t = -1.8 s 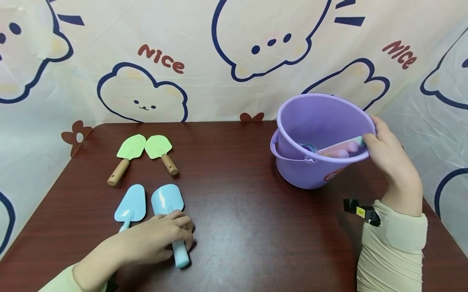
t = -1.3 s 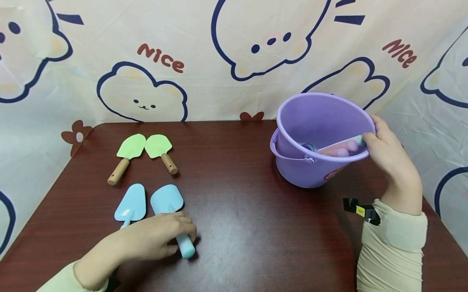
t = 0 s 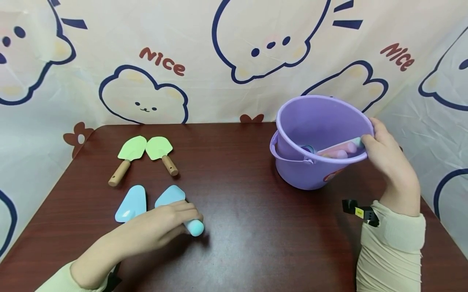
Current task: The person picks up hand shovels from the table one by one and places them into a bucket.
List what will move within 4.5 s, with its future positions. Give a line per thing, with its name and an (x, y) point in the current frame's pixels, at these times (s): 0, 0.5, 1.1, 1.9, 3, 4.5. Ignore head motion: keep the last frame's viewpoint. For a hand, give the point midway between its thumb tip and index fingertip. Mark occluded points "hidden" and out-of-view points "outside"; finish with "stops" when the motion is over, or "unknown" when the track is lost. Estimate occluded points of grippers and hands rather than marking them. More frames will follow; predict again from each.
light blue shovel with a broad rounded blade: (181, 209) (184, 206) (191, 202) (195, 182) (212, 156) (242, 74)
left hand: (188, 229) (186, 225) (191, 217) (198, 192) (215, 161) (240, 66)

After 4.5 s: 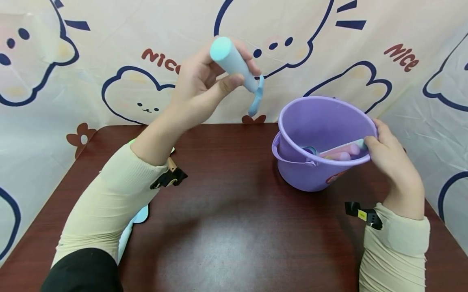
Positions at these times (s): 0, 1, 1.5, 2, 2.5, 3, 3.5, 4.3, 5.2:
light blue shovel with a broad rounded blade: (244, 76) (295, 70) (302, 99) (307, 118) (314, 129) (326, 138) (326, 142) stops
left hand: (242, 68) (295, 61) (303, 91) (313, 114) (318, 133) (327, 143) (326, 149) (324, 153) (328, 153)

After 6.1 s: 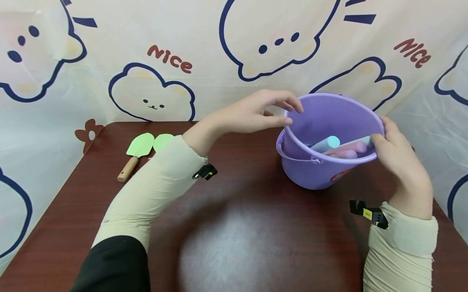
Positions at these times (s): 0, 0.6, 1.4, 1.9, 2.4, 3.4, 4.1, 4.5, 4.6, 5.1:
green shovel with a wooden handle: (164, 143) (164, 143) (164, 143) (164, 143) (168, 152) (170, 149) (171, 149) (172, 149) (173, 148) (183, 150)
left hand: (293, 116) (241, 126) (189, 152) (176, 157) (166, 164) (175, 169) (182, 167) (184, 166) (185, 165) (192, 160)

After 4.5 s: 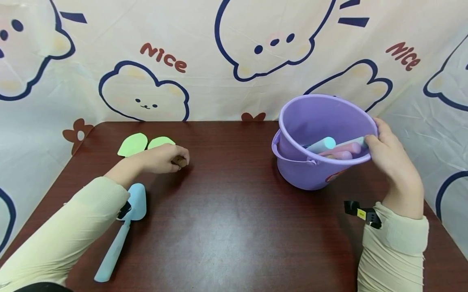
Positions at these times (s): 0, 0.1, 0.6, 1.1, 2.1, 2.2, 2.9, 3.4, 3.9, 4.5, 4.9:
green shovel with a wooden handle: (169, 151) (169, 151) (179, 152) (181, 150) (181, 146) (182, 146) (191, 146) (200, 138) (209, 128) (222, 108) (234, 89)
left hand: (178, 167) (179, 166) (186, 161) (189, 156) (194, 147) (194, 147) (200, 145) (205, 134) (209, 120) (218, 96) (225, 71)

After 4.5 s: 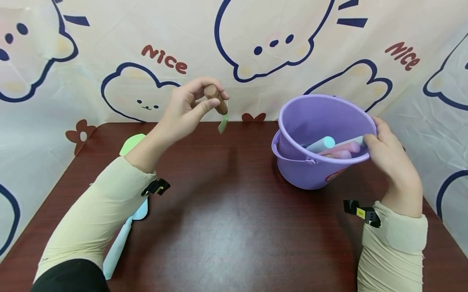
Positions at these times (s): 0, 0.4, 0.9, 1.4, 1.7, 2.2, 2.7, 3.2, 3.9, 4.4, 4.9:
green shovel with a wooden handle: (221, 108) (232, 89) (254, 77) (285, 84) (298, 105) (299, 115) (304, 127) (306, 135) (312, 139) stops
left hand: (218, 96) (224, 72) (240, 57) (272, 63) (292, 87) (296, 101) (305, 117) (311, 135) (315, 145) stops

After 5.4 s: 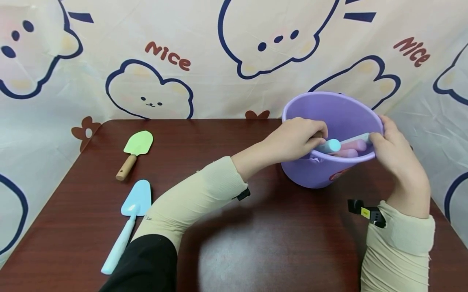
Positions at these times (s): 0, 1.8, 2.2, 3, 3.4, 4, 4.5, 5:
green shovel with a wooden handle: (317, 136) (330, 153) stops
left hand: (321, 141) (262, 157) (210, 179) (159, 198) (134, 212) (123, 237) (125, 244) (146, 242)

